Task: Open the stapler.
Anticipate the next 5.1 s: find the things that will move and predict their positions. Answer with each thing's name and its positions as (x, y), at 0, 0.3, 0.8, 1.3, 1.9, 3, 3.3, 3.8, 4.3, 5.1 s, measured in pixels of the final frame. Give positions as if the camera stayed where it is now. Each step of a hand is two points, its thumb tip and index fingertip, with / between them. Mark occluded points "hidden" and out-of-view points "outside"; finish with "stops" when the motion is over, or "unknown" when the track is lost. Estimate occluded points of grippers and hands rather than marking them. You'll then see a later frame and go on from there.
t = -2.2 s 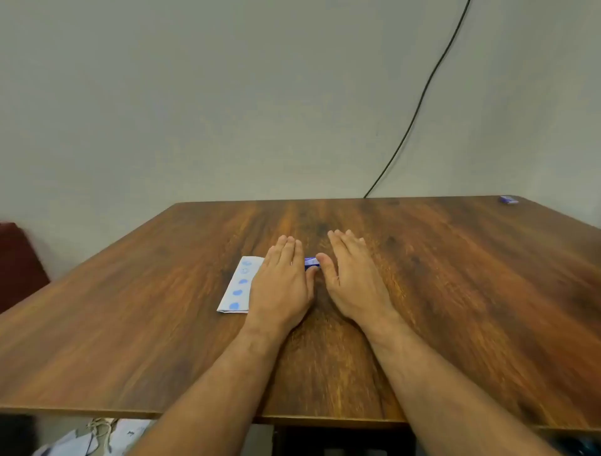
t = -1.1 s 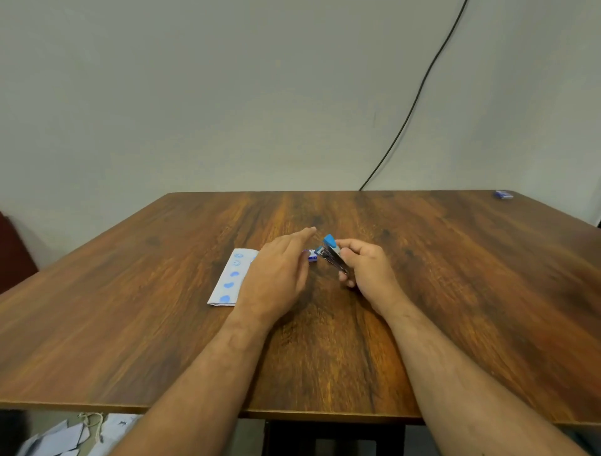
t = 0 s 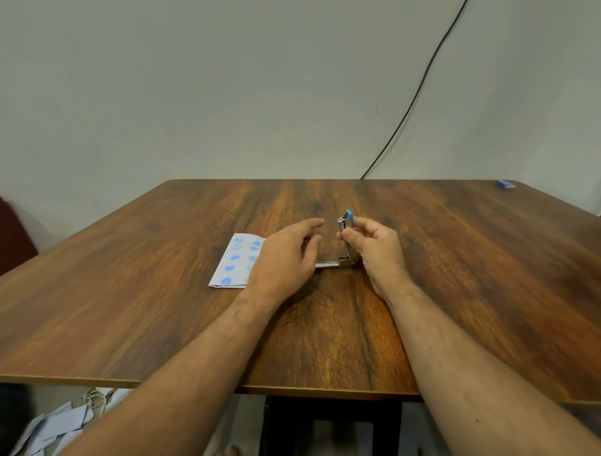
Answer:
blue and silver stapler: (344, 246) (342, 243) (349, 250) (360, 252) (350, 255) (355, 254) (357, 251) (331, 247) (331, 243) (335, 251)
left hand: (319, 234)/(323, 216) (334, 228)/(336, 216) (330, 238)/(333, 237) (325, 245)/(327, 238) (317, 259)/(320, 252) (320, 254)/(322, 245) (322, 254)/(325, 246) (316, 241)/(303, 219) (316, 231)/(313, 220) (307, 250)/(317, 239)
right hand: (345, 230)/(343, 218) (343, 236)/(340, 219) (348, 233)/(347, 217) (376, 233)/(387, 206) (380, 243)/(392, 230) (326, 247)/(326, 251) (343, 248)/(328, 249) (350, 239)/(337, 235) (353, 244)/(335, 238) (349, 242)/(347, 243)

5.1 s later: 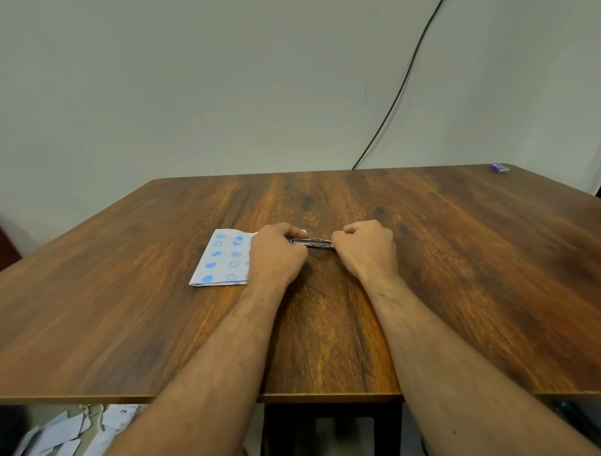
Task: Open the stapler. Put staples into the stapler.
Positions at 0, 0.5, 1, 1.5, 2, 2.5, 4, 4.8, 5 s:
blue and silver stapler: (324, 244) (323, 222) (317, 226) (327, 242) (327, 247) (323, 249) stops
small blue staple box: (300, 235) (300, 235) (300, 235) (300, 235) (300, 235) (300, 235) (298, 238) (314, 225) (318, 224)
left hand: (295, 245)/(306, 233) (298, 240)/(308, 214) (296, 231)/(303, 223) (298, 234)/(312, 234) (283, 241)/(300, 230) (288, 241)/(299, 243) (292, 243)/(292, 227) (316, 234)/(317, 214) (300, 225)/(316, 209)
right hand: (339, 233)/(336, 235) (341, 232)/(334, 206) (338, 221)/(331, 217) (343, 227)/(335, 230) (347, 227)/(338, 229) (337, 227)/(331, 218) (324, 231)/(324, 231) (333, 215)/(331, 212) (338, 214)/(334, 211)

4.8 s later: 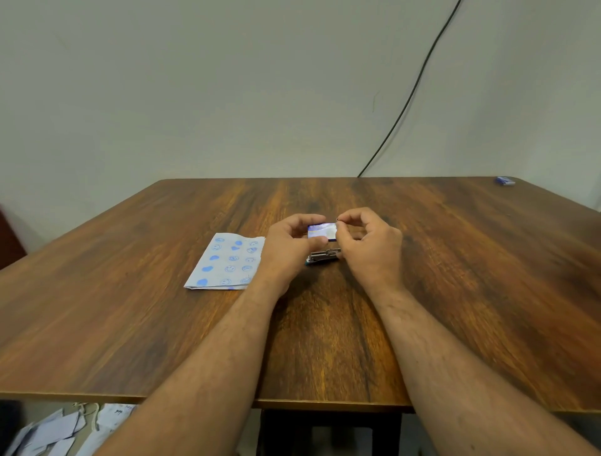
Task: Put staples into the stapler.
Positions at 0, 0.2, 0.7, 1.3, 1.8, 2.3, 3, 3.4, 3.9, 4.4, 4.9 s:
small blue staple box: (322, 231) (326, 231) (326, 232) (325, 231) (318, 230) (313, 224) (307, 237) (309, 244) stops
left hand: (323, 240)/(325, 220) (308, 231)/(324, 216) (316, 241)/(328, 224) (310, 238)/(323, 221) (324, 242)/(320, 221) (313, 230)/(296, 210) (296, 237)/(302, 220) (295, 246)/(307, 233) (297, 243)/(309, 232) (297, 243)/(306, 234) (297, 242)/(304, 232)
right hand: (341, 222)/(339, 219) (346, 221)/(342, 219) (345, 221)/(341, 219) (345, 220)/(343, 220) (342, 223)/(339, 221) (345, 221)/(344, 218) (324, 245)/(319, 246) (322, 253)/(318, 256) (323, 253)/(321, 256) (321, 251)/(306, 246) (319, 252)/(308, 250)

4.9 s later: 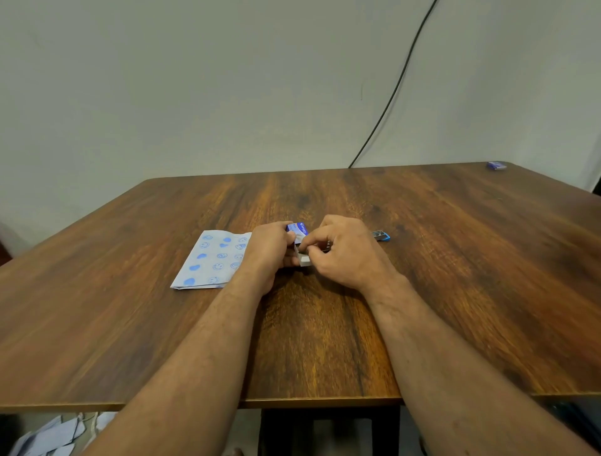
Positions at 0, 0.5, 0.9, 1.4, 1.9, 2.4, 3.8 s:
small blue staple box: (300, 238) (298, 237) (300, 238) (300, 237) (299, 236) (299, 235) (287, 211)
left hand: (287, 236)/(293, 226) (286, 236)/(293, 228) (290, 238)/(293, 224) (292, 237)/(296, 224) (294, 237)/(297, 225) (290, 233)/(291, 222) (298, 232)/(278, 199)
right hand: (308, 245)/(297, 244) (302, 236)/(307, 233) (310, 237)/(306, 238) (311, 240)/(306, 241) (306, 242)/(305, 246) (314, 230)/(310, 231) (319, 227)/(307, 221)

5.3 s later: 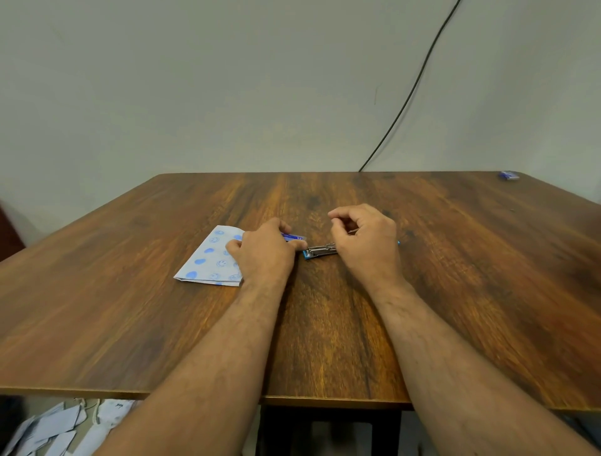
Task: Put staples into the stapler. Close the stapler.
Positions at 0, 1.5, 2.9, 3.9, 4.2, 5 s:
small blue staple box: (294, 239) (308, 239) stops
small strip of staples: (332, 219) (319, 219) (317, 222) (332, 244) (330, 245) hidden
left hand: (303, 236)/(289, 232) (314, 216)/(320, 216) (311, 221)/(310, 200) (313, 251)/(315, 244) stops
right hand: (338, 218)/(328, 212) (326, 220)/(323, 215) (323, 221)/(322, 218) (334, 239)/(328, 238) (334, 241)/(327, 241) (347, 247)/(330, 242)

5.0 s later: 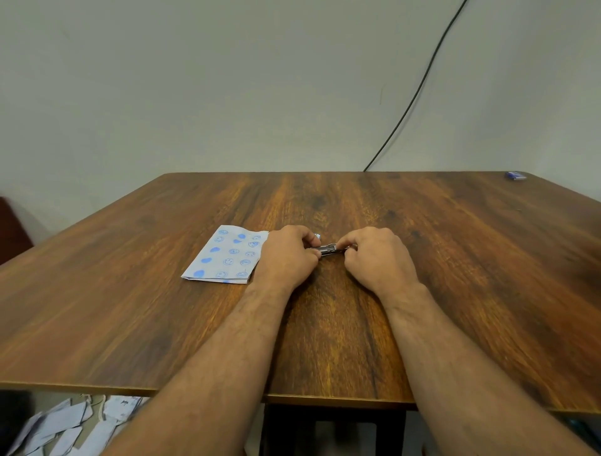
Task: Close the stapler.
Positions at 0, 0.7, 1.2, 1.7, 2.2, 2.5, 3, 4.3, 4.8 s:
blue and silver stapler: (330, 249) (339, 248) (336, 249) (328, 249) (328, 250) (338, 241) (331, 236) (347, 232) (345, 225)
left hand: (317, 250)/(319, 244) (325, 257)/(330, 252) (316, 253)/(322, 242) (317, 249)/(324, 240) (319, 254)/(325, 246) (308, 241)/(320, 232) (288, 236)/(302, 225) (324, 225)/(322, 220) (320, 221)/(324, 213)
right hand: (352, 246)/(335, 242) (341, 252)/(323, 250) (351, 240)/(343, 233) (336, 243)/(330, 240) (334, 247)/(330, 246) (361, 245)/(345, 226) (371, 243)/(369, 237) (346, 204)/(333, 195) (320, 227)/(341, 199)

